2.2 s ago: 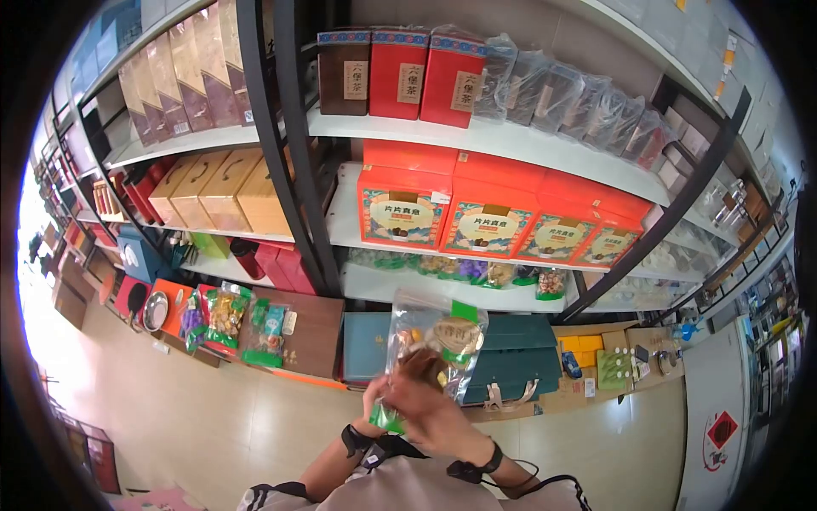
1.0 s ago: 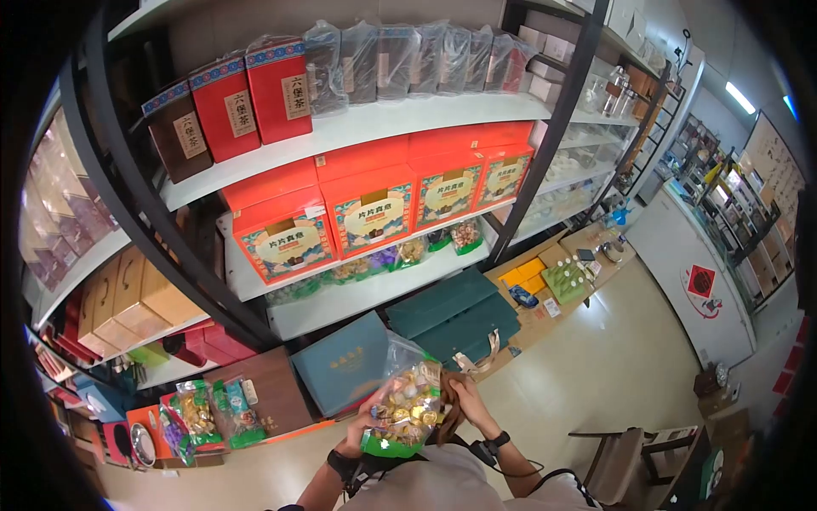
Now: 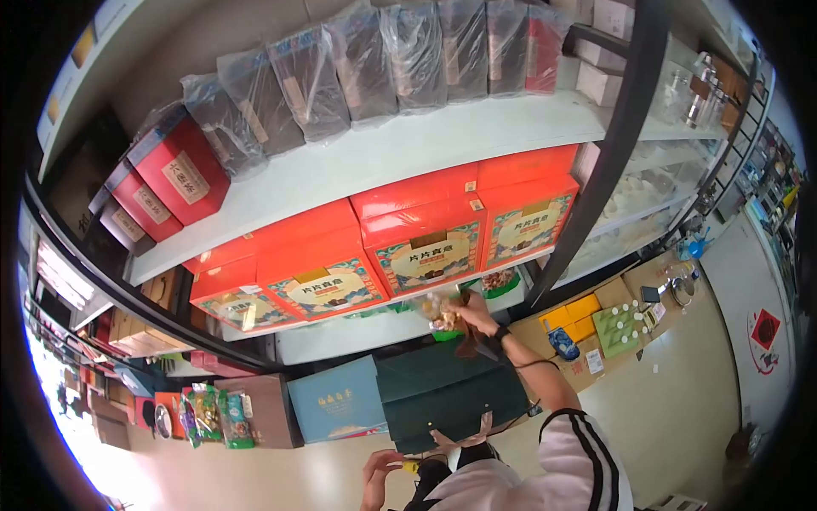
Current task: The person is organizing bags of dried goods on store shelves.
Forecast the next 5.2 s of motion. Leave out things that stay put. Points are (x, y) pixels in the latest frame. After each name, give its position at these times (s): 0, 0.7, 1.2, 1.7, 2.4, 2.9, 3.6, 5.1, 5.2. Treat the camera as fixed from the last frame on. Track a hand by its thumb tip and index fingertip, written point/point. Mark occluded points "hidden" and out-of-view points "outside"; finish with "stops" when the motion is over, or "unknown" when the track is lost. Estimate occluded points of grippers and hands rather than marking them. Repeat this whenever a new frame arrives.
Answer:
brown cloth: (472, 340) (484, 331) (470, 320) (488, 316) (495, 343) (487, 451) (236, 488) (317, 484) (306, 476)
clear green bag of mixed wrapped pieces: (444, 314) (463, 301) (458, 304) (475, 302) (458, 312) stops
clear green bag with teal packet: (236, 418) (236, 418) (236, 418) (236, 418) (236, 418) (238, 425) (245, 449) (259, 456) (252, 453)
left hand: (387, 464)/(392, 450) (401, 482)/(402, 467) (361, 483)/(364, 469) (308, 493)/(314, 486) (263, 472)/(252, 471) (255, 433)/(236, 417) (239, 470)/(262, 460) (252, 469)/(264, 454) (253, 470)/(257, 453)
right hand: (447, 303)/(455, 294) (467, 285)/(485, 272) (453, 288)/(487, 270) (477, 285)/(494, 273) (482, 310)/(493, 311) (490, 429)/(501, 418) (250, 499)/(231, 477) (309, 482)/(308, 468) (310, 481)/(304, 466)

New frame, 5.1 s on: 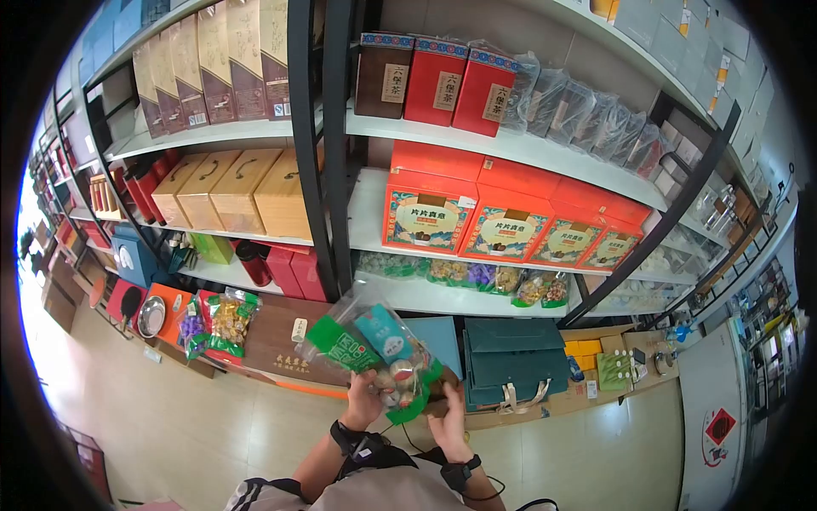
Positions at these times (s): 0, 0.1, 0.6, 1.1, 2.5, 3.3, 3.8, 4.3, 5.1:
brown cloth: (442, 393) (443, 378) (464, 407) (418, 370) (416, 303) (403, 311) (396, 399) (330, 414) (369, 475)
clear green bag with teal packet: (378, 353) (372, 346) (376, 362) (384, 373) (405, 274) (369, 271) stops
clear green bag of gold-wrapped pieces: (230, 321) (230, 321) (230, 321) (230, 321) (230, 321) (230, 321) (228, 312) (190, 334) (350, 473)
left hand: (369, 367)/(383, 353) (374, 367)/(379, 349) (360, 367)/(370, 357) (381, 383)/(398, 367) (337, 346)/(332, 340) (237, 340)/(216, 324) (239, 326)/(225, 301) (176, 338)/(188, 324) (330, 477)/(355, 456)
right hand: (436, 389)/(432, 375) (450, 382)/(439, 368) (455, 418)/(456, 397) (404, 395)/(407, 362) (416, 283)/(421, 288) (405, 300)/(416, 293) (405, 384)/(416, 376) (339, 402)/(345, 387) (351, 500)/(340, 478)

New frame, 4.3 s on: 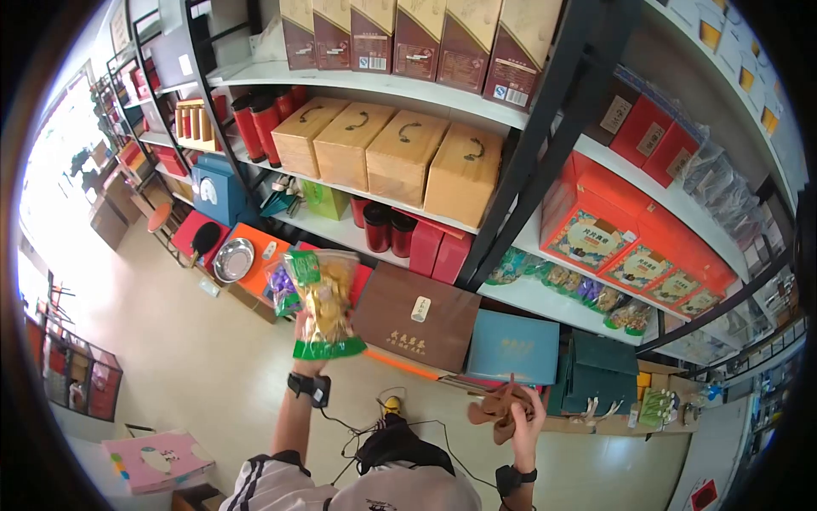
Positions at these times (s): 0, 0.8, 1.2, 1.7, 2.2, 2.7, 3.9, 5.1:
brown cloth: (499, 410) (561, 466) (551, 498) (540, 491) outside (572, 451) (513, 384) (564, 326)
clear green bag of gold-wrapped pieces: (324, 304) (498, 468) (545, 464) (539, 448) (513, 441) (515, 492) (531, 349) (531, 274)
left hand: (312, 310)/(324, 292) (489, 470)/(502, 449) (528, 465)/(536, 435) (529, 458)/(544, 435) (491, 434)/(520, 419) (519, 493)/(528, 455) (503, 356)/(506, 326) (351, 301)/(331, 294)
right hand: (515, 400)/(518, 385) (534, 490)/(544, 472) outside/(562, 481) (548, 478)/(546, 461) outside/(561, 494) (552, 471)/(562, 450) (523, 361)/(529, 349) (561, 315)/(570, 308)

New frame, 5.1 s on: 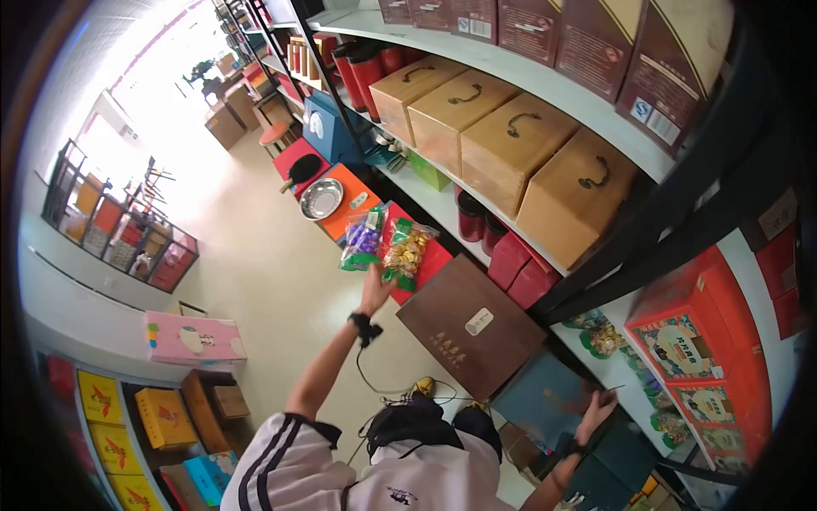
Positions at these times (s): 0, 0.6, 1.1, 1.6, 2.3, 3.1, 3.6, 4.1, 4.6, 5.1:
brown cloth: (595, 401) (482, 467) (377, 349) (402, 398) (505, 476) (456, 465) (540, 429) (504, 448) (471, 449) (447, 460)
clear green bag of gold-wrapped pieces: (405, 252) (395, 239) (383, 298) (450, 360) (532, 431) (493, 402) (476, 437) (454, 458) (460, 395) (467, 379)
left hand: (398, 277)/(382, 263) (402, 244)/(390, 220) (355, 278)/(388, 284) (422, 373)/(454, 364) (493, 429)/(518, 383) (470, 378)/(503, 359) (475, 402)/(495, 421) (481, 432)/(488, 432) (450, 366)/(475, 368) (470, 346)/(497, 366)
right hand: (598, 389)/(612, 386) (502, 462)/(520, 457) (362, 395)/(371, 362) (377, 409)/(390, 374) (496, 465)/(540, 445) (506, 461)/(503, 440) (514, 442)/(538, 417) (456, 467)/(477, 446) (456, 455)/(490, 433) (460, 464)/(476, 440)

